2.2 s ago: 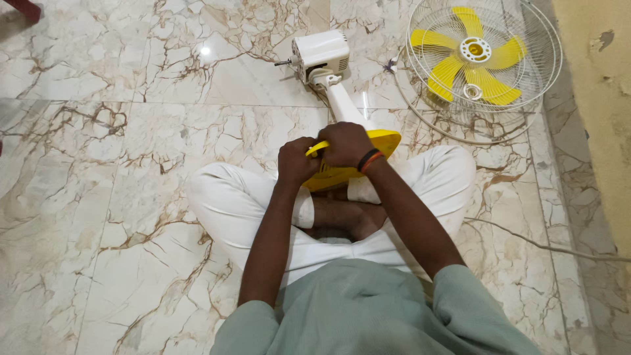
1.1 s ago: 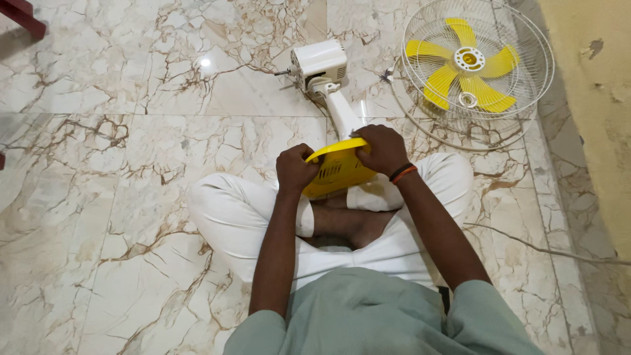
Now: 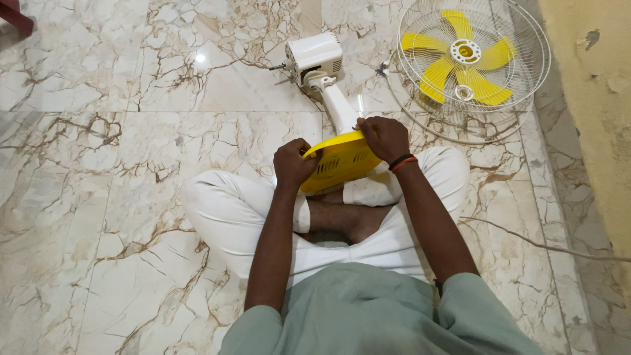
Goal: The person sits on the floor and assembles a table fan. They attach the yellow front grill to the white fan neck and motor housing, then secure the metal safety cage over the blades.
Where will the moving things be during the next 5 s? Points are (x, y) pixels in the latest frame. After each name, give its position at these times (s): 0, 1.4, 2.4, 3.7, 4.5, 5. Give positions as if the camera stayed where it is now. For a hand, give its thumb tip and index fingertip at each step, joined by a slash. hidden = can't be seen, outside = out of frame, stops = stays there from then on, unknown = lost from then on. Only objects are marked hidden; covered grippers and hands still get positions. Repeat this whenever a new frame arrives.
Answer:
white table fan body with yellow base: (340, 110) (322, 140) (338, 146) (333, 136) (324, 137) (325, 132)
small grey cleaning rag: (358, 126) (300, 163) (306, 135) (306, 124) hidden hidden
left hand: (323, 150)/(310, 152) (253, 119)/(238, 105) (301, 130)/(273, 114) (301, 141)/(285, 114) (281, 121)/(269, 120) (293, 154)/(280, 161)
right hand: (360, 122)/(361, 129) (295, 185)/(298, 164) (307, 177)/(307, 146) (318, 155)/(307, 122) (352, 135)/(344, 122) (351, 141)/(343, 121)

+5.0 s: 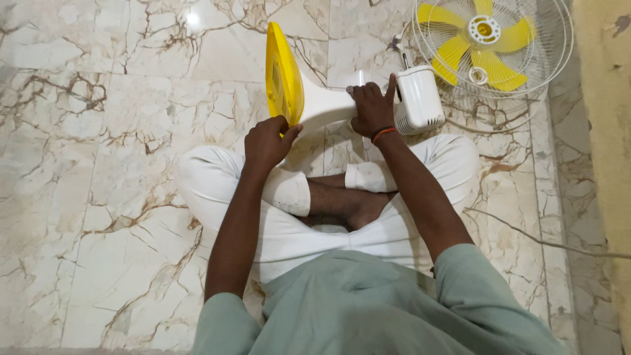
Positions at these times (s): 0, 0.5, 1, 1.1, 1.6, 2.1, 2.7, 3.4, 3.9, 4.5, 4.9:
white table fan body with yellow base: (335, 104) (343, 86) (342, 85) (343, 83) (345, 85) (351, 82) (345, 84) (352, 83) (344, 83) (354, 83) (343, 83)
small grey cleaning rag: hidden (335, 67) (365, 67) (331, 68) (376, 66) (374, 63) (373, 60) hidden hidden hidden hidden
left hand: (301, 125)/(286, 131) (298, 57)/(290, 83) (316, 126)/(301, 131) (319, 125)/(303, 125) (315, 140)/(302, 131) stops
right hand: (361, 115)/(355, 92) (335, 115)/(334, 77) (359, 106)/(368, 66) (333, 110)/(332, 69) (375, 106)/(383, 68) (305, 62)/(305, 66) (364, 83)/(372, 70) (299, 62)/(301, 63) (360, 78)/(365, 67) (308, 66)/(306, 66) (358, 87)/(369, 67)

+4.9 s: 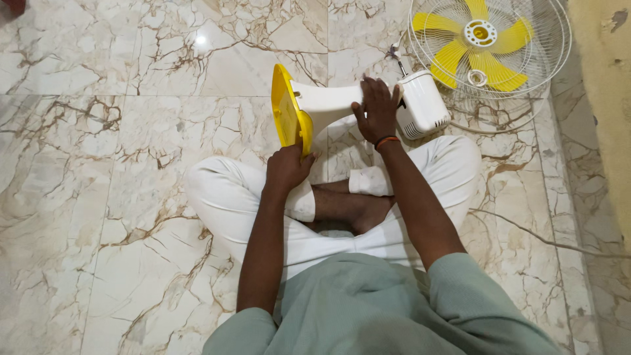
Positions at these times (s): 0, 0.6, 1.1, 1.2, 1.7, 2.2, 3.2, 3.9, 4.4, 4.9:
white table fan body with yellow base: (337, 100) (338, 99) (334, 93) (334, 92) (342, 99) (356, 105) (348, 112) (347, 114) (347, 111) (352, 114)
left hand: (316, 155)/(304, 150) (314, 150)/(301, 152) (317, 129)/(303, 141) (317, 124)/(305, 135) (327, 98)/(315, 119) (353, 73)/(335, 102) (324, 72)/(317, 98) (325, 78)/(321, 97) (301, 111)/(287, 105) (300, 106)/(286, 107)
right hand: (353, 102)/(362, 83) (298, 99)/(296, 79) (350, 100)/(360, 78) (352, 95)/(363, 76) (354, 89)/(360, 80) (366, 77)/(367, 87) (360, 93)/(364, 107) (350, 104)/(346, 92) (360, 91)/(366, 101) (371, 102)/(370, 99)

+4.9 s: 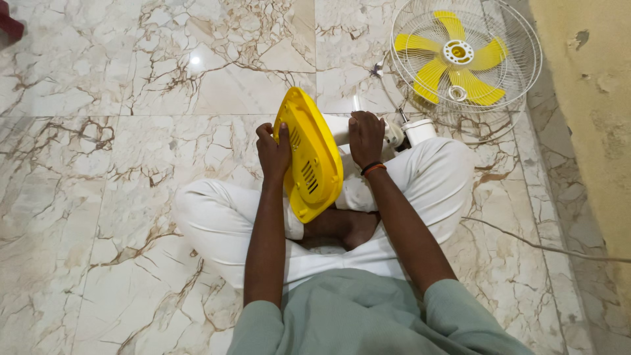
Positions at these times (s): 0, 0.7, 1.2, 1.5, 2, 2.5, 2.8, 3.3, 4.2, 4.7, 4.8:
white table fan body with yellow base: (335, 131) (322, 145) (311, 139) (316, 129) (309, 133) (304, 138) (312, 132) (307, 138) (312, 133) stops
left hand: (284, 126)/(271, 126) (258, 133)/(263, 156) (232, 127)/(244, 147) (239, 127)/(244, 149) stops
right hand: (352, 120)/(352, 117) (325, 137)/(317, 126) (311, 134)/(304, 117) (329, 122)/(332, 107) (315, 119)/(309, 109) (304, 122)/(291, 115) (331, 118)/(325, 108) (307, 121)/(299, 113) (328, 122)/(324, 109) (314, 120)/(310, 110) (325, 121)/(323, 108)

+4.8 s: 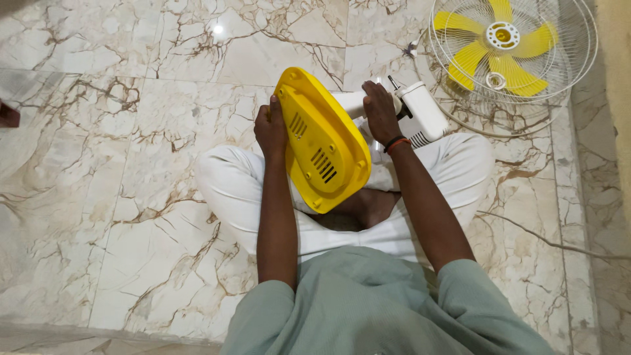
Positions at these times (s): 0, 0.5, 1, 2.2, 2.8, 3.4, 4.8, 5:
left hand: (273, 97)/(278, 119) (274, 97)/(279, 119) (276, 97)/(280, 119) (280, 98)/(284, 119) (274, 112)/(279, 117) (285, 107)/(291, 122) stops
right hand: (364, 97)/(362, 83) (343, 100)/(336, 87) (341, 103)/(334, 87) (367, 92)/(364, 89) (365, 95)/(355, 87) (377, 97)/(370, 84) (382, 95)/(382, 83) (366, 111)/(365, 92)

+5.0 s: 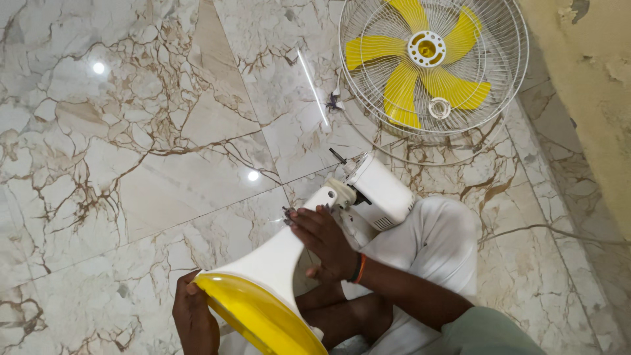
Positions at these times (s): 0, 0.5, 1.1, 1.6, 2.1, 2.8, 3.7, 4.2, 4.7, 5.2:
white table fan body with yellow base: (278, 252) (280, 254) (266, 222) (259, 209) (259, 195) (248, 198) (249, 198) (248, 207) (246, 207) (243, 212)
small grey cleaning rag: (289, 214) (282, 218) (291, 186) hidden hidden (265, 172) (274, 161) (275, 165) (253, 183) (259, 183)
left hand: (191, 283)/(205, 276) (193, 284)/(209, 275) (171, 232)/(183, 218) (142, 261)/(116, 244) (150, 258)/(136, 238) (191, 251)/(189, 233) (196, 254)/(193, 237) (203, 271)/(190, 251) (200, 258)/(189, 240) (205, 254)/(188, 236)
right hand: (306, 272)/(290, 226) (300, 274)/(283, 227) (297, 216)/(291, 187) (294, 204)/(286, 182) (292, 202)/(281, 173) (278, 207)/(263, 178) (282, 202)/(272, 166) (285, 201)/(274, 166) (272, 223)/(253, 189) (277, 218)/(257, 188)

